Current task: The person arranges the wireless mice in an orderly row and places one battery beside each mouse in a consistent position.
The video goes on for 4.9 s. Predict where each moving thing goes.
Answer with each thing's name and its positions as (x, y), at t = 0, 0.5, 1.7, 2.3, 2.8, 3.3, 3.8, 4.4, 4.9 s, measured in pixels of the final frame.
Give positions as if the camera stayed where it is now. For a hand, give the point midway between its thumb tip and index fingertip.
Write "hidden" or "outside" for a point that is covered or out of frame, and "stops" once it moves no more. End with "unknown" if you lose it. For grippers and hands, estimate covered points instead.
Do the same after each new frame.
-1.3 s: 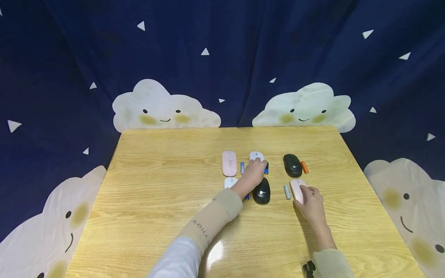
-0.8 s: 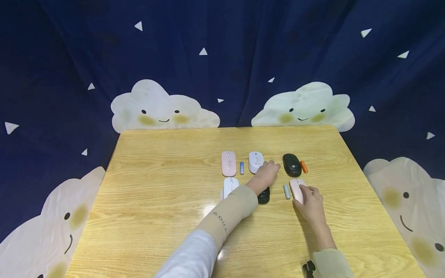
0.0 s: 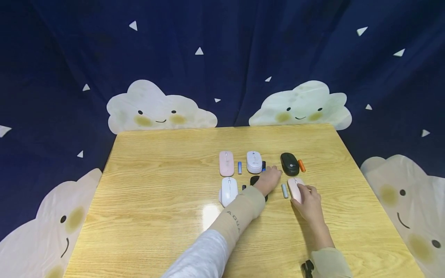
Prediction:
blue AA battery: hidden hidden (274, 179) (274, 179) (274, 179) (273, 180) (272, 180) (288, 169) (313, 178)
left hand: (279, 178) (280, 178) (248, 183) (234, 190) stops
right hand: (297, 191) (298, 192) (298, 192) (296, 190) (279, 179) (271, 180) (271, 180) (287, 169) (311, 177)

